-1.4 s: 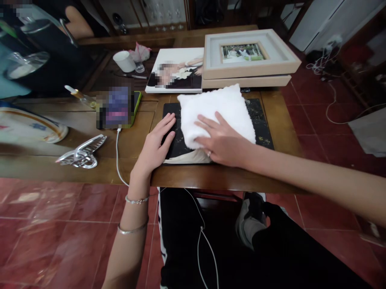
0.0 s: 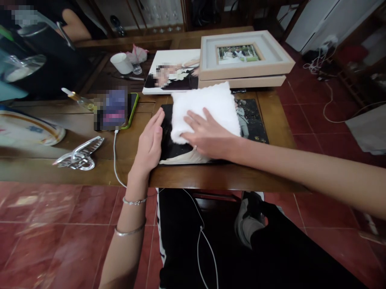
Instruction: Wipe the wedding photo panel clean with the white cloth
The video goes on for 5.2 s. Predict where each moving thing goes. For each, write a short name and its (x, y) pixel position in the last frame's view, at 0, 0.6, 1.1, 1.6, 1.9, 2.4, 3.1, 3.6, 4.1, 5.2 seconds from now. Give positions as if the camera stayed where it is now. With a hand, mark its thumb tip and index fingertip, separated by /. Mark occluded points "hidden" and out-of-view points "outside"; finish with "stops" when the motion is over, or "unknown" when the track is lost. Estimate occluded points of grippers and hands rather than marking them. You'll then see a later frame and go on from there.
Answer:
white cloth: (205, 115) (212, 149) (199, 100) (197, 99) (242, 101) (256, 97) (254, 152) (255, 94) (266, 145) (253, 110)
left hand: (161, 127)/(169, 111) (168, 130)/(175, 119) (173, 132)/(177, 123) stops
right hand: (192, 140)/(181, 135) (217, 181)/(206, 182) (181, 116)/(182, 121) (183, 116)/(179, 118) (228, 117)/(227, 122) (238, 116)/(235, 115) (248, 182)/(243, 189) (242, 110)/(244, 114) (257, 177)/(256, 185) (243, 134)/(233, 134)

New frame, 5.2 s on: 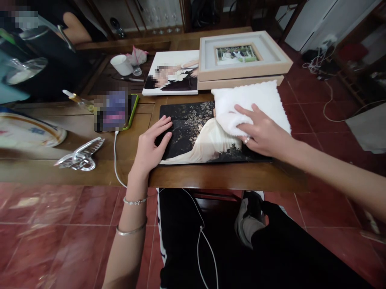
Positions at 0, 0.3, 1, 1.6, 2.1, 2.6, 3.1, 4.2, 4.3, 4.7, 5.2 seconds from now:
white cloth: (252, 110) (255, 156) (240, 95) (238, 153) (234, 115) (236, 108) (226, 155) (223, 136) (222, 151) (216, 141) (218, 107)
right hand: (241, 133)/(232, 134) (240, 185)/(251, 193) (232, 115)/(224, 117) (226, 186)/(226, 189) (227, 140)/(216, 138) (223, 133)/(213, 131) (216, 187)/(216, 189) (214, 167)/(210, 168) (211, 182)/(214, 184) (212, 171)/(207, 172) (209, 133)/(200, 129)

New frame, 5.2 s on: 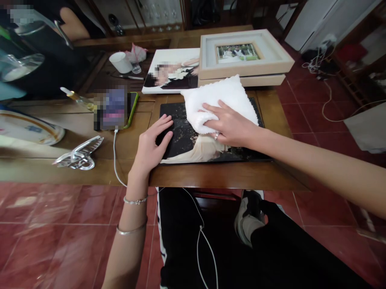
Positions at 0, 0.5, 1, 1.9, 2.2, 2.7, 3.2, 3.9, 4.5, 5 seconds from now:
white cloth: (219, 106) (212, 154) (217, 126) (213, 136) (210, 165) (209, 152) (212, 99) (207, 157) (211, 115) (198, 114)
left hand: (174, 132)/(177, 122) (174, 133)/(177, 122) (174, 133)/(177, 122) (174, 133)/(177, 122) (175, 132)/(178, 122) (174, 133)/(178, 122) (174, 132)/(177, 122) (173, 133)/(178, 122) (173, 132)/(177, 122) (160, 129)/(167, 109)
right hand: (210, 132)/(201, 128) (201, 189)/(206, 187) (211, 155)/(200, 152) (208, 168)/(203, 167) (209, 197)/(202, 193) (214, 182)/(207, 184) (202, 123)/(195, 119) (191, 191)/(193, 184) (201, 143)/(191, 137) (187, 142)/(178, 137)

